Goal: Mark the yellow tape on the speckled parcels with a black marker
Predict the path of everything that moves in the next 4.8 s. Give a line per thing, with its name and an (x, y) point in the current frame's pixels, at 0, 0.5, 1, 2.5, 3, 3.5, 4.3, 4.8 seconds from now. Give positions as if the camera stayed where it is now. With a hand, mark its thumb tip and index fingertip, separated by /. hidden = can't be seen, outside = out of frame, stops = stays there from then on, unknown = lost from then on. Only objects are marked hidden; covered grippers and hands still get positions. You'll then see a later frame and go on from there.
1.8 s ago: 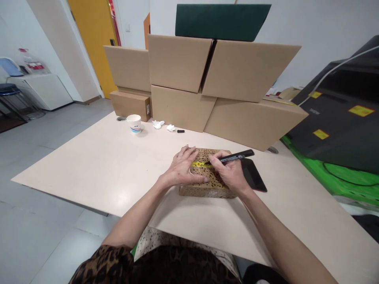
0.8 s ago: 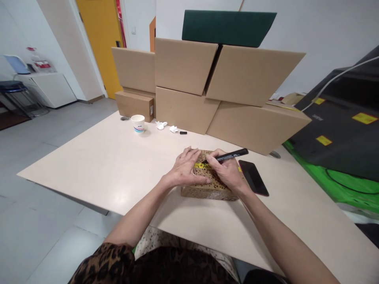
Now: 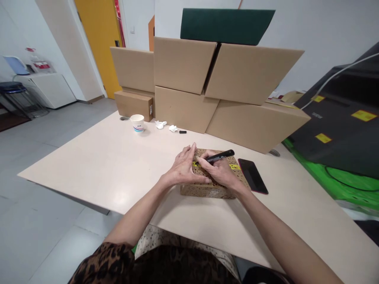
black marker: (216, 157) (227, 159) (226, 158) (234, 160) (237, 183) (238, 198) stops
black smartphone in a red case: (253, 175) (253, 175) (253, 175) (253, 175) (253, 175) (254, 172) (255, 174) (283, 184)
left hand: (211, 183)/(197, 144) (211, 184)/(198, 144) (211, 184)/(198, 144) (195, 163)/(198, 148) (195, 162)/(197, 148) (194, 162)/(197, 146) (187, 153)/(188, 143) (180, 159)/(184, 148)
right hand: (199, 158)/(203, 165) (202, 158)/(209, 167) (204, 159)/(210, 167) (213, 160)/(218, 169) unknown

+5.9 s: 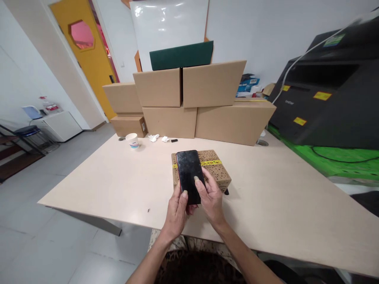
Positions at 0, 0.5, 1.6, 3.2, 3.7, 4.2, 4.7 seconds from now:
speckled cardboard parcel with yellow tape: (202, 170) (202, 170) (202, 170) (196, 172) (201, 167) (199, 159) (212, 157)
black smartphone in a red case: (191, 177) (192, 178) (247, 171) (251, 170) stops
left hand: (187, 191)/(187, 178) (188, 190)/(188, 177) (176, 197)/(172, 183) (172, 187)/(165, 174) (167, 159)/(167, 150) (170, 147)/(178, 142) (188, 157)/(195, 154)
right hand: (196, 179)/(198, 168) (199, 181)/(200, 169) (251, 169)/(254, 167) (228, 172)/(222, 167) (231, 153)/(223, 151) (227, 154)/(219, 152) (222, 162)/(221, 159)

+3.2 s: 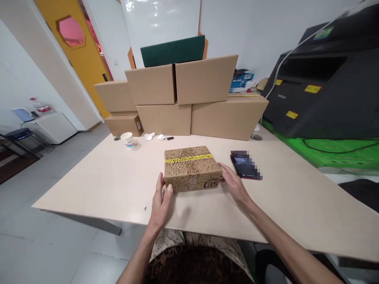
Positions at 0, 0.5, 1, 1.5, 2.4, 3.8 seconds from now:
speckled cardboard parcel with yellow tape: (191, 169) (196, 164) (194, 153) (205, 150) (201, 158) (202, 162)
left hand: (168, 184)/(161, 172) (162, 157)/(162, 148) (165, 144)/(173, 140) (183, 154)/(191, 151) (181, 154)/(186, 146) (181, 155)/(186, 143)
right hand: (223, 168)/(217, 163) (226, 148)/(218, 147) (222, 150)/(214, 148) (218, 157)/(216, 155) (230, 153)/(220, 149) (228, 157)/(218, 150)

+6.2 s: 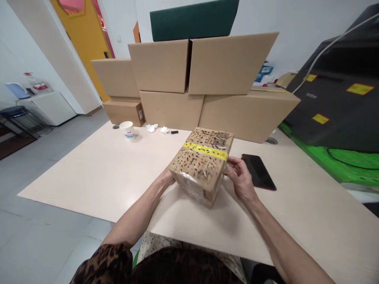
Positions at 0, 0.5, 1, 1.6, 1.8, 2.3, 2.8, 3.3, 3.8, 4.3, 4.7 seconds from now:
speckled cardboard parcel with yellow tape: (203, 164) (217, 175) (217, 169) (210, 164) (217, 159) (201, 156) (200, 151) (206, 162) (202, 167) (209, 162) (208, 162)

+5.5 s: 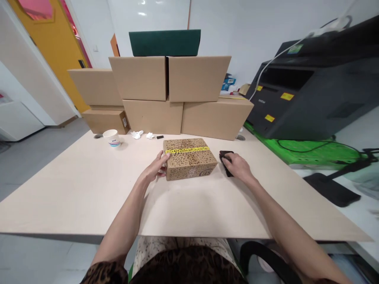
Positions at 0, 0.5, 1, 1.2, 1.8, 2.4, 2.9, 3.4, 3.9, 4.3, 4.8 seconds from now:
black marker: (226, 159) (221, 162) (237, 151) (247, 148) (212, 154) (201, 157) (193, 159) (190, 161) (191, 160) (191, 158) (197, 158)
left hand: (171, 152)/(167, 151) (173, 154)/(169, 152) (173, 154)/(169, 153) (173, 154)/(170, 153) (175, 159)/(164, 150) stops
right hand: (224, 159)/(223, 158) (220, 167)/(221, 163) (233, 153)/(233, 146) (235, 146)/(241, 145) (200, 153)/(199, 151) (183, 160)/(187, 165) (175, 164)/(179, 171) (173, 164)/(178, 172) (173, 161)/(177, 169) (174, 159)/(177, 167) (179, 160)/(182, 169)

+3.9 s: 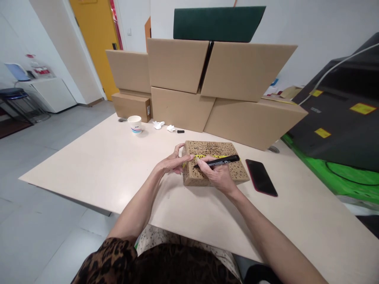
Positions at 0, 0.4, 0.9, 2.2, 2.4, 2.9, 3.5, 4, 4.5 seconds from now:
black marker: (218, 162) (218, 160) (226, 161) (230, 167) (233, 165) (236, 165) (234, 158) (230, 157) (237, 159)
right hand: (197, 159)/(199, 168) (199, 157)/(200, 166) (204, 159)/(205, 169) (209, 165)/(211, 175) (210, 165)/(212, 175) (213, 160)/(214, 171) (212, 154)/(214, 164) stops

